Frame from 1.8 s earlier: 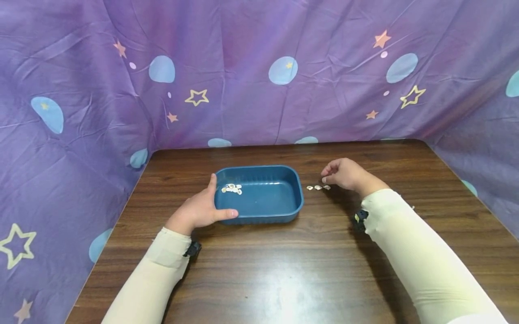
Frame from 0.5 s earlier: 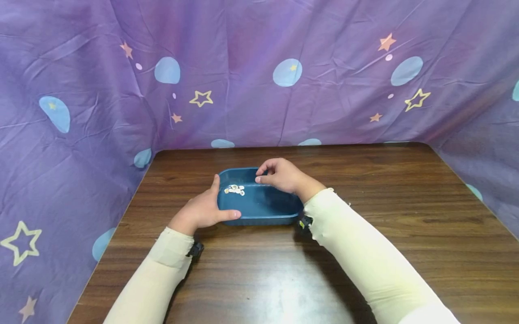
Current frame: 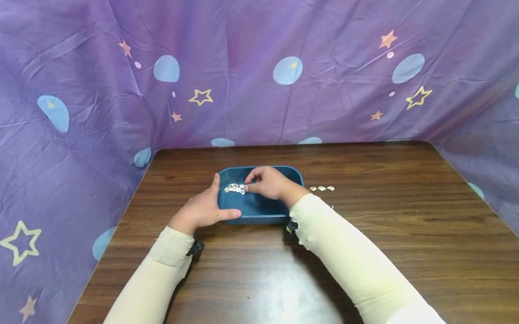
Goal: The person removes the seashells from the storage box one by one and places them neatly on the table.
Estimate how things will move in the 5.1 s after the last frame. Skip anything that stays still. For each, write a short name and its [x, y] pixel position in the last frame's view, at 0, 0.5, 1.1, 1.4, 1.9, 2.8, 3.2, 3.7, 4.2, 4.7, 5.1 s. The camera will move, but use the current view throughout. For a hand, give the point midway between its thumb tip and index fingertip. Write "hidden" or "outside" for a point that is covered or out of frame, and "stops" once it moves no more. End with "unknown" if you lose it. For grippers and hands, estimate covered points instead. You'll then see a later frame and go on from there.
small white seashell: [242, 192] [242, 192] [243, 193] [248, 198] [250, 200] [250, 199] [250, 199] [246, 193] [255, 182] [296, 173] [314, 185]
right hand: [254, 186] [252, 194] [251, 195] [254, 200] [257, 200] [259, 200] [259, 200] [255, 194] [265, 183] [304, 175] [323, 186]

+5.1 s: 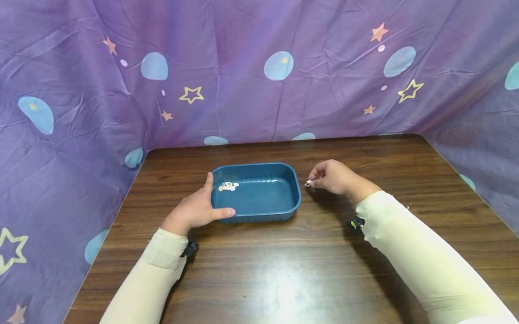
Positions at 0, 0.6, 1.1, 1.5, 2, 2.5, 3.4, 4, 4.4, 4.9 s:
small white seashell: [308, 182] [309, 191] stops
right hand: [317, 183] [318, 193] [319, 193] [317, 192] [317, 191] [304, 174] [258, 179] [244, 186] [239, 187] [240, 191]

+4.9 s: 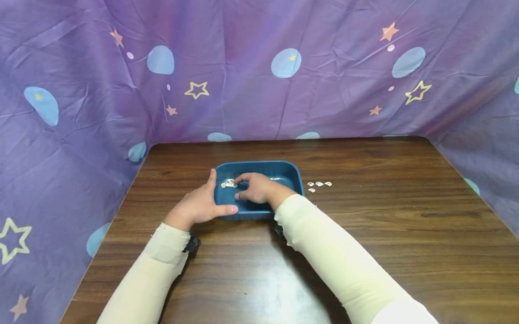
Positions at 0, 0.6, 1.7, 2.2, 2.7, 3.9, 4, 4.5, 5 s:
small white seashell: [234, 185] [238, 190] [243, 197] [241, 197] [241, 197] [249, 182] [253, 180] [295, 170] [321, 182]
right hand: [243, 188] [247, 192] [251, 197] [250, 197] [251, 198] [257, 183] [261, 182] [301, 173] [328, 183]

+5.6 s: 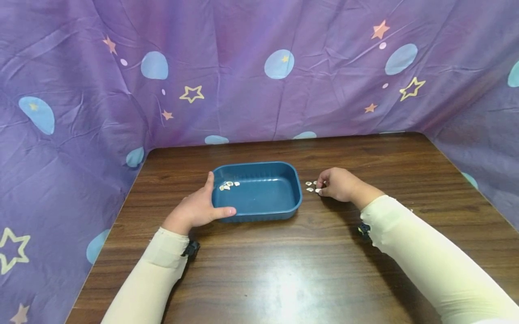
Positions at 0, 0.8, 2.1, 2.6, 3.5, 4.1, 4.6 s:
right hand: [325, 191] [326, 190] [271, 173] [249, 178] [237, 184] [241, 186] [244, 192]

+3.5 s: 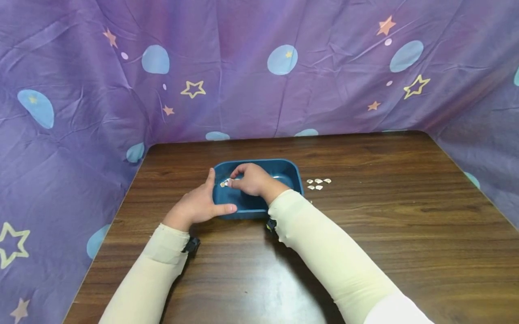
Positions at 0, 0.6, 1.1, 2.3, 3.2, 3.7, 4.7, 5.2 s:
small white seashell: [238, 181] [238, 181] [238, 188] [239, 193] [246, 180] [273, 170] [329, 183] [329, 187]
right hand: [238, 181] [242, 183] [245, 190] [250, 193] [255, 182] [282, 171] [335, 184] [335, 188]

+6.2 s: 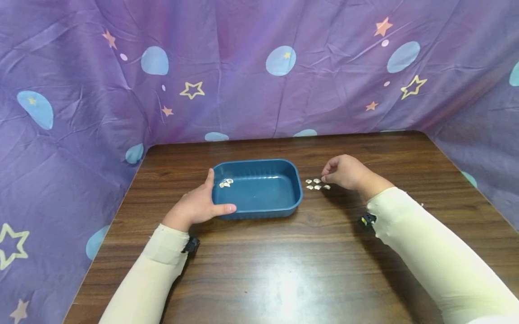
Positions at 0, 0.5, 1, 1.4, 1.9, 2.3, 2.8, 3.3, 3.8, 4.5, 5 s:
small white seashell: [230, 181] [230, 181] [230, 181] [230, 181] [230, 181] [230, 181] [230, 182] [233, 188] stops
right hand: [329, 179] [285, 170] [254, 175] [244, 178] [235, 180] [237, 180] [237, 182] [243, 188] stops

